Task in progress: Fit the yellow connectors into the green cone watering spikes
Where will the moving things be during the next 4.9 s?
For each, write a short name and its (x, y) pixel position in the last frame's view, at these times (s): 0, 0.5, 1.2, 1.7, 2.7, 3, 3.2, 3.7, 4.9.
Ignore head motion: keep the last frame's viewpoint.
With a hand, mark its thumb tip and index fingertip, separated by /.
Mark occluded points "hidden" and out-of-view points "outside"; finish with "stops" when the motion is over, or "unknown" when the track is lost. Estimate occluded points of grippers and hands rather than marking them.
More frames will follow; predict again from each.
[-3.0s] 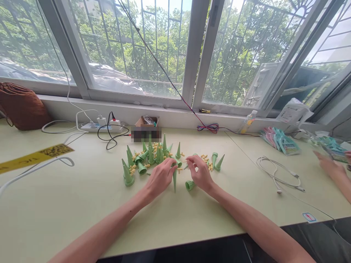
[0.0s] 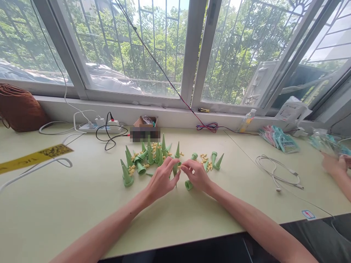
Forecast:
right hand: (182, 166)/(181, 170) (182, 167)/(181, 171) (182, 167)/(184, 175) (182, 167)/(183, 173) (181, 170)/(180, 171) (182, 170)/(187, 178) (180, 171)/(188, 179) (181, 172)/(182, 174) (183, 169)/(187, 176)

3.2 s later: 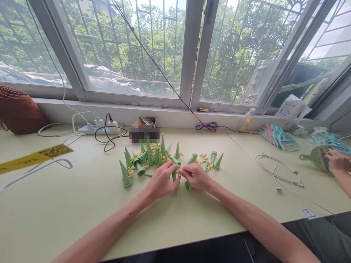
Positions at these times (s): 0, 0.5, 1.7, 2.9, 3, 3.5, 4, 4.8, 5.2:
yellow connector: (179, 172) (178, 172) (180, 171) (182, 172) (182, 172) (178, 167) (173, 166) hidden hidden
left hand: (178, 176)/(181, 171) (178, 176)/(181, 171) (180, 173)/(178, 163) (181, 176)/(184, 169) (181, 176)/(184, 169) (180, 170)/(177, 164) (175, 166)/(171, 167) (166, 167)/(161, 169) (167, 166)/(161, 168)
right hand: (180, 171)/(187, 180) (181, 173)/(181, 175) (183, 169)/(187, 176) (186, 168)/(192, 178) (186, 168)/(192, 178) (187, 164)/(187, 172) (183, 169)/(181, 169) (184, 167)/(181, 168) (180, 170)/(175, 167)

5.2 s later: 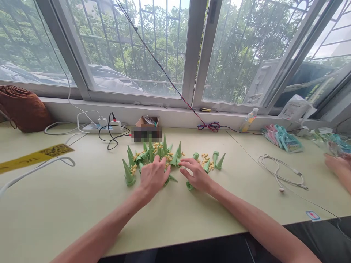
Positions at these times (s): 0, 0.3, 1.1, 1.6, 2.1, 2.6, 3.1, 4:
green cone watering spike: (174, 160) (174, 160) (176, 161) (178, 163) (178, 165) (181, 171) (182, 174) (183, 175)
green cone watering spike: (196, 156) (196, 156) (196, 156) (196, 156) (196, 156) (196, 156) (193, 164) (194, 161)
left hand: (169, 165)/(163, 167) (177, 170)/(174, 172) (179, 171)/(175, 178) (177, 168)/(175, 175) (178, 172)/(182, 162) (178, 174)/(186, 165) (178, 177)/(182, 172) (175, 175)/(181, 172)
right hand: (181, 169)/(177, 166) (181, 169)/(176, 167) (184, 165)/(179, 169) (184, 169)/(183, 168) (186, 164)/(185, 165) (185, 166)/(183, 166) (194, 156)/(191, 156) (197, 150)/(195, 150)

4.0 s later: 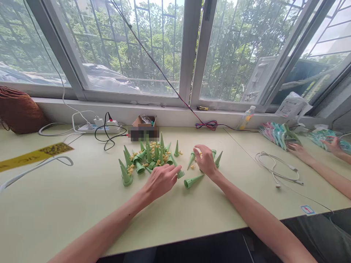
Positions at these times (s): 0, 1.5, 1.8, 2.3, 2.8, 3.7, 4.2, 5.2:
green cone watering spike: (180, 174) (193, 171) (190, 172) (184, 173) stops
green cone watering spike: (192, 181) (196, 178) (193, 179) (186, 179) (184, 178) stops
green cone watering spike: (191, 160) (191, 156) (188, 156) (182, 157) hidden hidden hidden hidden
green cone watering spike: (213, 154) (206, 159) (200, 163) (192, 162) (193, 160) (193, 160) hidden hidden
green cone watering spike: (218, 161) hidden hidden hidden (201, 147) (200, 151) stops
left hand: (173, 174)/(179, 171) (195, 180)/(196, 166) (192, 181)/(195, 167) (185, 180)/(190, 168) (183, 177)/(187, 164) (181, 167)/(180, 153) (180, 166)/(176, 152) (181, 166)/(178, 155)
right hand: (195, 149)/(193, 148) (200, 170)/(196, 154) (195, 167)/(190, 160) (186, 162)/(180, 161) (192, 147)/(189, 145) (197, 146)/(200, 140) (189, 164)/(190, 168) (190, 171)/(192, 173)

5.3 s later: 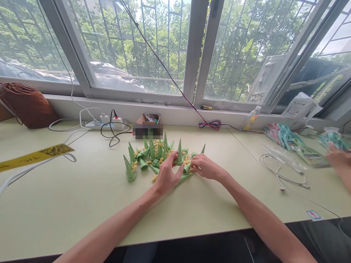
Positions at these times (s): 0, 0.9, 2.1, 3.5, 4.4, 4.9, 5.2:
yellow connector: hidden (185, 162) (184, 162) (189, 155) (187, 158) stops
left hand: (184, 165)/(181, 153) (184, 164)/(182, 155) (179, 164)/(179, 157) (183, 163)/(184, 156) stops
right hand: (192, 169)/(194, 172) (189, 162)/(187, 164) (188, 164)/(184, 167) (193, 159)/(187, 155) (191, 161)/(187, 162) (191, 162)/(191, 167) (191, 160)/(191, 168)

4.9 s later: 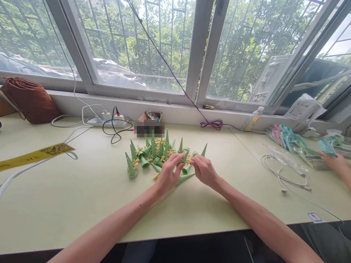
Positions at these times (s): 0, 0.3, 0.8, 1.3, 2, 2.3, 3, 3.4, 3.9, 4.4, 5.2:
left hand: (184, 163)/(189, 154) (184, 162)/(187, 156) (185, 162)/(186, 157) (184, 163)/(189, 158) (185, 161)/(185, 159) (186, 166)/(186, 159) (183, 159)/(182, 158) (185, 161)/(185, 161) (186, 164)/(187, 159) (179, 155)/(178, 154) (186, 164)/(187, 156)
right hand: (193, 161)/(192, 166) (192, 159)/(192, 166) (192, 159)/(190, 165) (191, 160)/(193, 169) (189, 162)/(188, 161) (192, 160)/(193, 167) (188, 162)/(187, 159) (190, 161)/(187, 162) (191, 161)/(190, 166) (193, 159)/(190, 160) (192, 163)/(190, 167)

